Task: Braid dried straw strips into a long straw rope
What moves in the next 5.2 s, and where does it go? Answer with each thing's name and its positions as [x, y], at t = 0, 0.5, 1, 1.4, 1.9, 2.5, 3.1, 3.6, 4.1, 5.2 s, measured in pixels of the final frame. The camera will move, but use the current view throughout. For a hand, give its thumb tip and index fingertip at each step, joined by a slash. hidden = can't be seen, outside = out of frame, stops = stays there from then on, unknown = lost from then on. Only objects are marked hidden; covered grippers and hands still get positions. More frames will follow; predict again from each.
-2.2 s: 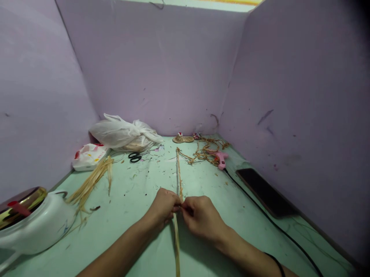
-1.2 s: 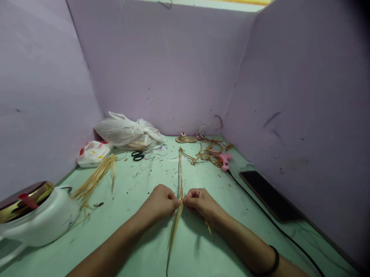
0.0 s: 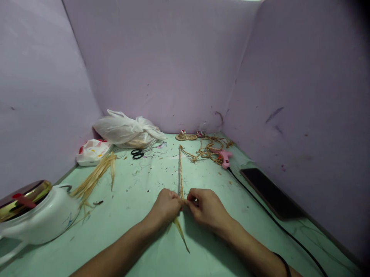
left hand: [180, 207]/[179, 209] [182, 208]/[181, 209] [181, 207]/[179, 210] [183, 212]/[181, 219] [181, 194]/[180, 201] [179, 208]/[179, 211] [183, 206]/[181, 208] [182, 209]/[180, 211] [181, 224]/[184, 219] [184, 212]/[182, 215]
right hand: [189, 203]/[188, 206] [184, 213]/[187, 223] [184, 204]/[185, 205] [182, 204]/[186, 204] [181, 201]/[185, 204] [185, 206]/[187, 209] [188, 200]/[190, 210] [182, 205]/[186, 207] [181, 205]/[185, 206] [188, 210]/[188, 212]

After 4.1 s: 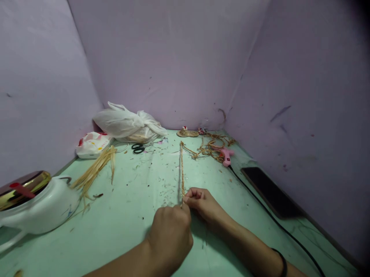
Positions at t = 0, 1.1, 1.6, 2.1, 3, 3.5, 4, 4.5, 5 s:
braided straw rope: [183, 181] [182, 181] [176, 162] [178, 169] [182, 183] [183, 178] [184, 178] [186, 179] [186, 180]
dried straw strip: [113, 165] [113, 165] [113, 165] [138, 174] [207, 187] [204, 217] [201, 213] [204, 222] [202, 231]
left hand: [181, 219]/[184, 214] [184, 208]/[182, 210] [186, 207]/[192, 201] unknown
right hand: [182, 201]/[186, 201] [188, 206]/[188, 208] [117, 170]/[121, 170] [150, 178]/[152, 179] [183, 165]/[182, 166] [194, 197]/[188, 198] [191, 197]/[188, 201] [192, 200]/[193, 205] [191, 203]/[192, 209]

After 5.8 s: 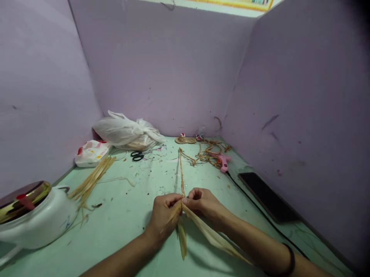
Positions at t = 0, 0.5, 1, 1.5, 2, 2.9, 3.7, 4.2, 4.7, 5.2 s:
braided straw rope: [183, 184] [184, 182] [184, 186] [187, 186] [184, 187] [184, 189] [186, 188] stops
dried straw strip: [214, 237] [216, 236] [203, 254] [204, 257] [202, 260] hidden hidden hidden hidden hidden
left hand: [189, 201]/[188, 213] [188, 202]/[187, 215] [187, 207]/[187, 211] [189, 210]/[189, 212] [182, 209]/[182, 216] [182, 246]/[187, 243] [195, 212]/[190, 219] [192, 213]/[186, 218] [190, 213]/[187, 218] [189, 212]/[187, 222]
right hand: [181, 202]/[189, 201] [180, 202]/[185, 205] [182, 209]/[190, 210] [182, 208]/[190, 210] [182, 205]/[187, 210] [183, 207]/[188, 210] [184, 214]/[190, 209] [187, 214]/[190, 207] [187, 211]/[188, 211] [191, 212]/[193, 218]

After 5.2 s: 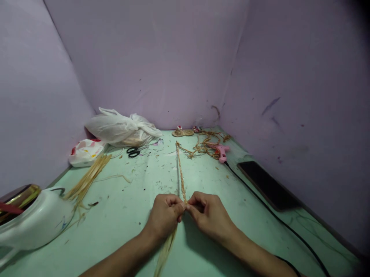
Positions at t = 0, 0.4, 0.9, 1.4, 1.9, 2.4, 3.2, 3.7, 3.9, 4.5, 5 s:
left hand: [184, 206]/[182, 215] [184, 210]/[185, 218] [185, 210]/[184, 216] [180, 211]/[182, 219] [178, 215]/[178, 223] [189, 217]/[187, 223] [181, 215]/[181, 217] [179, 216]/[180, 221] [180, 215]/[182, 221] [183, 213]/[182, 218] [182, 220]/[179, 231]
right hand: [187, 206]/[189, 211] [191, 219]/[189, 227] [191, 211]/[191, 217] [182, 208]/[188, 212] [182, 210]/[184, 213] [179, 205]/[184, 211] [185, 212]/[183, 215] [187, 216]/[190, 225] [186, 227]/[188, 237] [180, 208]/[187, 212] [181, 211]/[184, 214]

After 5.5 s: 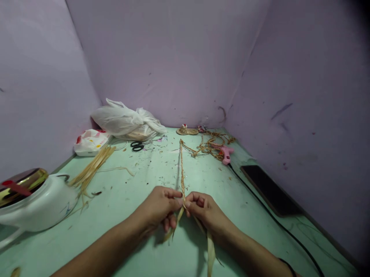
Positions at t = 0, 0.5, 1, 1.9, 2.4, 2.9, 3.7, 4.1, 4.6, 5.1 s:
braided straw rope: [183, 182] [183, 186] [185, 187] [185, 186] [185, 184] [185, 178] [187, 140] [174, 137] [172, 138] [174, 132]
left hand: [185, 199]/[185, 203] [181, 214]/[179, 217] [184, 214]/[184, 218] [185, 219]/[184, 227] [189, 212]/[181, 222] unknown
right hand: [182, 202]/[188, 210] [189, 212]/[190, 218] [189, 230]/[187, 237] [183, 211]/[189, 212] [183, 204]/[188, 209] [184, 201]/[188, 207] [196, 147]/[194, 149] [187, 133]/[187, 136] [183, 138]/[185, 140] [186, 137]/[187, 138]

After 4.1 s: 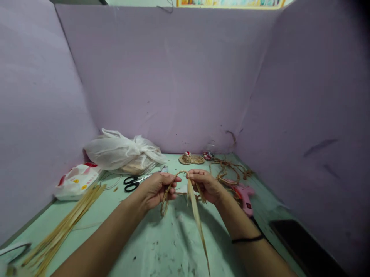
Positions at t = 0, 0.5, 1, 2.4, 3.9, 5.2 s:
braided straw rope: [172, 183] [171, 177] [173, 170] [171, 185] [170, 193] [169, 185]
left hand: [176, 180]/[181, 181] [175, 170]/[177, 165] [169, 172]/[178, 170] [160, 181]/[160, 185] [177, 182]/[177, 172] [162, 182]/[167, 178]
right hand: [189, 177]/[189, 179] [185, 177]/[188, 179] [188, 176]/[189, 177] [184, 184]/[187, 187] [177, 185]/[174, 183] [188, 170]/[191, 174]

